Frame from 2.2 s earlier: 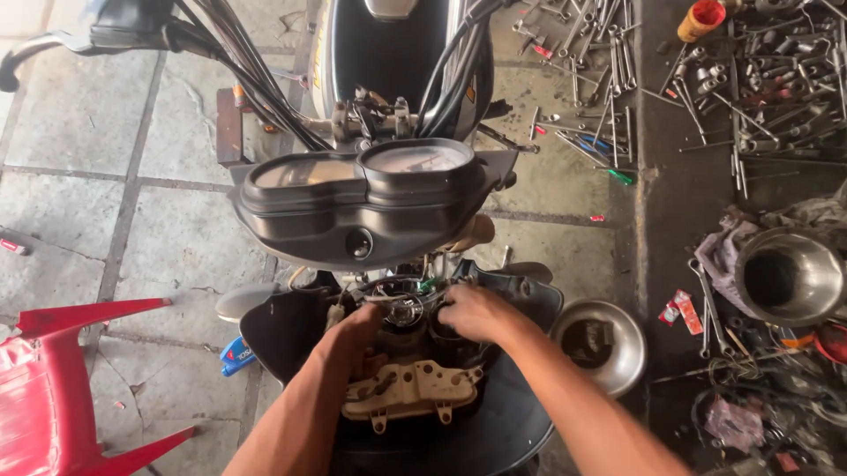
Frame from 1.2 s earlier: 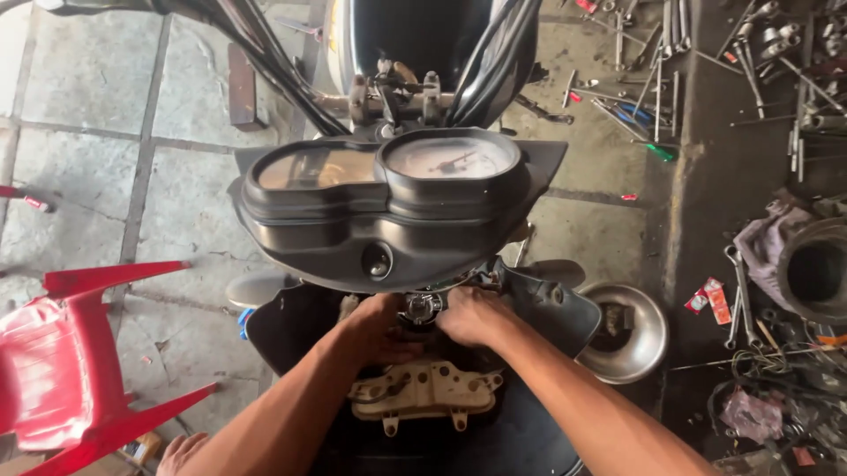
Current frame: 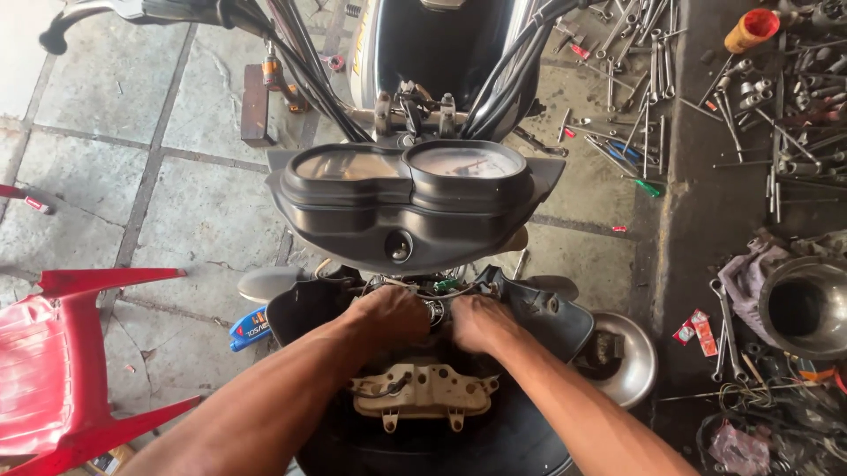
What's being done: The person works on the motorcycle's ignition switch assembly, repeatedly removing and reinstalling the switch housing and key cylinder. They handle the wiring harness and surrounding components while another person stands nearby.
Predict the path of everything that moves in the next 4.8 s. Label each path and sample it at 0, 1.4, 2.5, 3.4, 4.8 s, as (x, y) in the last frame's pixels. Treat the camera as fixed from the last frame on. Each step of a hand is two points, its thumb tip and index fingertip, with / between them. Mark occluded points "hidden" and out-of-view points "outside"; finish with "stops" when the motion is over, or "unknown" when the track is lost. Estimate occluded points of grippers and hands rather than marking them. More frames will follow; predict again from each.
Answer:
left hand: (402, 322)/(401, 324) (388, 326)/(393, 323) (388, 312)/(394, 297) (430, 347)/(398, 326) (419, 304)/(416, 300)
right hand: (467, 322)/(466, 320) (455, 337)/(469, 333) (439, 334)/(418, 292) (462, 347)/(445, 320) (459, 316)/(438, 299)

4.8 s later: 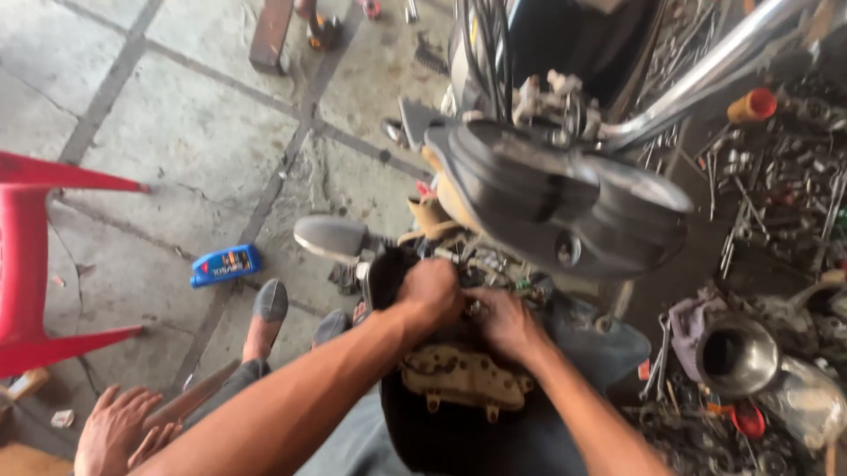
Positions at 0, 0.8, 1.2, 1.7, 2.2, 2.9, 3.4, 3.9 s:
headlight bulb with metal base: (472, 307) (472, 307) (472, 307) (472, 307) (472, 307) (498, 313) (651, 451) outside
left hand: (452, 293)/(447, 288) (459, 311)/(450, 312) (461, 297)/(478, 289) (456, 298)/(448, 296) (460, 295)/(462, 295) (468, 297)/(467, 295) (600, 467)/(605, 413) outside
right hand: (487, 312)/(467, 291) (487, 352)/(475, 313) (486, 331)/(477, 308) (486, 297)/(485, 303) (510, 294)/(505, 300) (505, 295)/(503, 306) (682, 443)/(672, 388) outside/(765, 424)

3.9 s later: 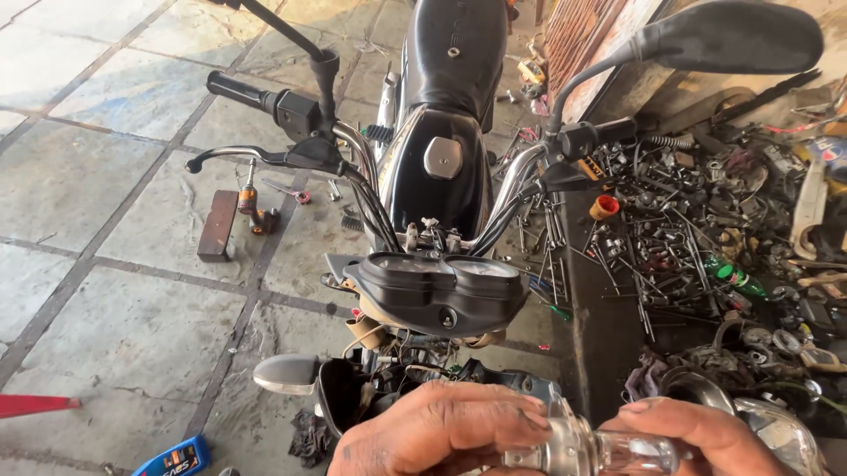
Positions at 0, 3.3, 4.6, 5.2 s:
wiring harness with socket connector: hidden (419, 363) (435, 368) (436, 372)
right hand: (659, 452)/(637, 410) (514, 401)/(510, 367) (494, 386)/(489, 384) (471, 445)/(464, 415)

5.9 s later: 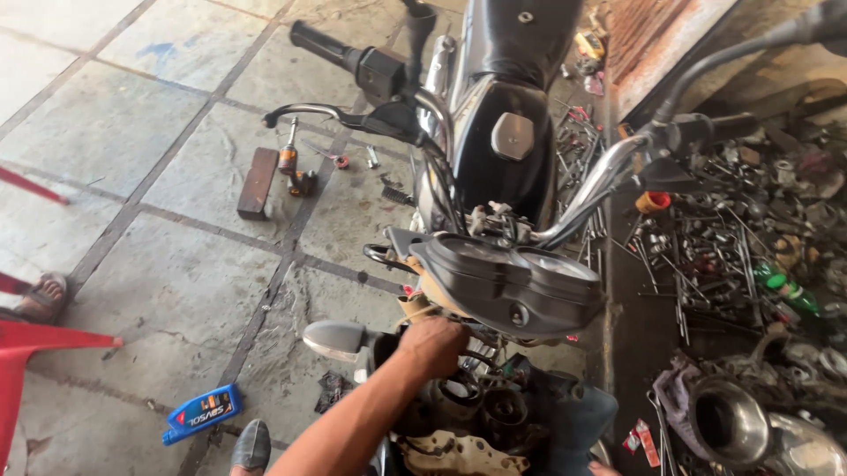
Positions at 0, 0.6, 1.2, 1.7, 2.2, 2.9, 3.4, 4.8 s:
left hand: (448, 346)/(454, 346) (447, 383)/(456, 378) (478, 326)/(485, 338) (492, 339)/(492, 342) (449, 341)/(468, 329) (436, 339)/(460, 327) (441, 339)/(442, 327) (438, 375)/(473, 353)
right hand: (584, 422)/(601, 414) (580, 440)/(600, 410) (513, 389)/(512, 390) (500, 414)/(496, 386) (516, 406)/(520, 389) (446, 447)/(445, 421) (488, 402)/(498, 391) (476, 379)/(471, 376)

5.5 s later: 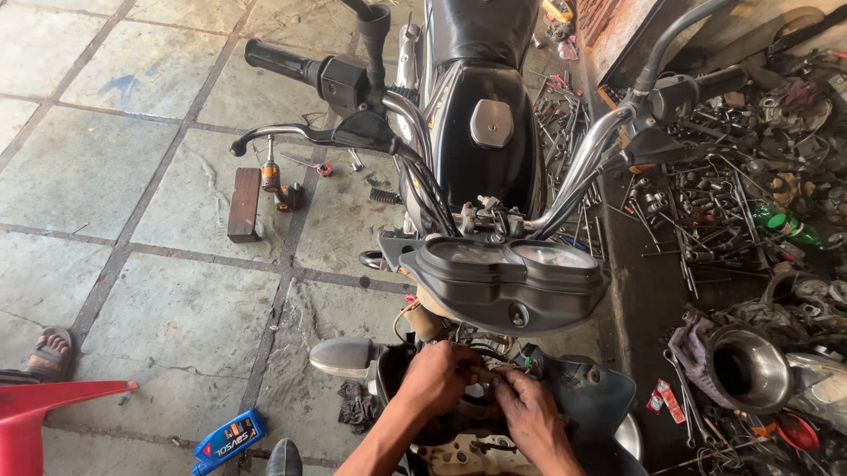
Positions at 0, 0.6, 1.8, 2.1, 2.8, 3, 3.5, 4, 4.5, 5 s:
round rubber dust cover: (523, 401) (523, 401) (539, 381) (556, 388) (513, 384) (521, 390) (526, 403) (530, 394) (550, 396) (536, 393)
wiring harness with socket connector: (479, 374) (480, 355) (485, 353) (508, 361) (507, 358) stops
left hand: (470, 375)/(480, 363) (459, 365)/(469, 355) (459, 341)/(470, 336) (498, 368)/(503, 345) (510, 407)/(501, 365) (514, 399)/(512, 368) (510, 408)/(501, 385) (503, 391)/(496, 380) (543, 418)/(526, 386) (537, 406)/(526, 384)
right hand: (497, 382)/(491, 374) (537, 391)/(536, 379) (555, 377)/(544, 380) (581, 377)/(550, 375) (542, 400)/(525, 370) (551, 409)/(526, 375) (546, 426)/(548, 418) (538, 381)/(544, 388) (580, 393)/(564, 375) (559, 417)/(545, 392)

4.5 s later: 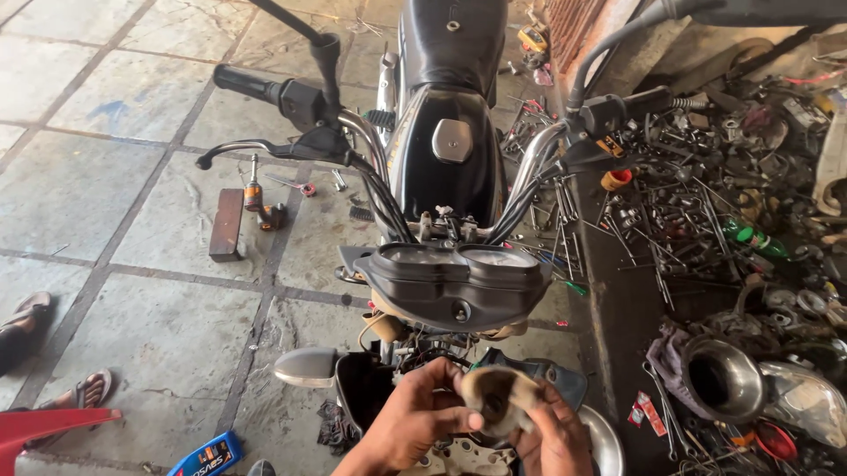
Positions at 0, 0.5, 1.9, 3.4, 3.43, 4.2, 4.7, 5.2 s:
round rubber dust cover: (498, 399) (486, 398) (515, 429) (512, 432) (511, 432) (506, 432) (497, 429) (485, 431)
left hand: (482, 419)/(469, 389) (479, 408)/(471, 387) (482, 397)/(481, 389) (502, 454)/(502, 420) (500, 454)/(499, 420) (495, 444)/(484, 414) (469, 422)/(463, 404) (464, 417)/(463, 411)
right hand: (531, 397)/(518, 381) (512, 422)/(500, 398) (536, 442)/(510, 406) (551, 436)/(531, 418) (544, 441)/(528, 419) (513, 454)/(522, 420) (515, 428)/(536, 431) (518, 439)/(518, 412)

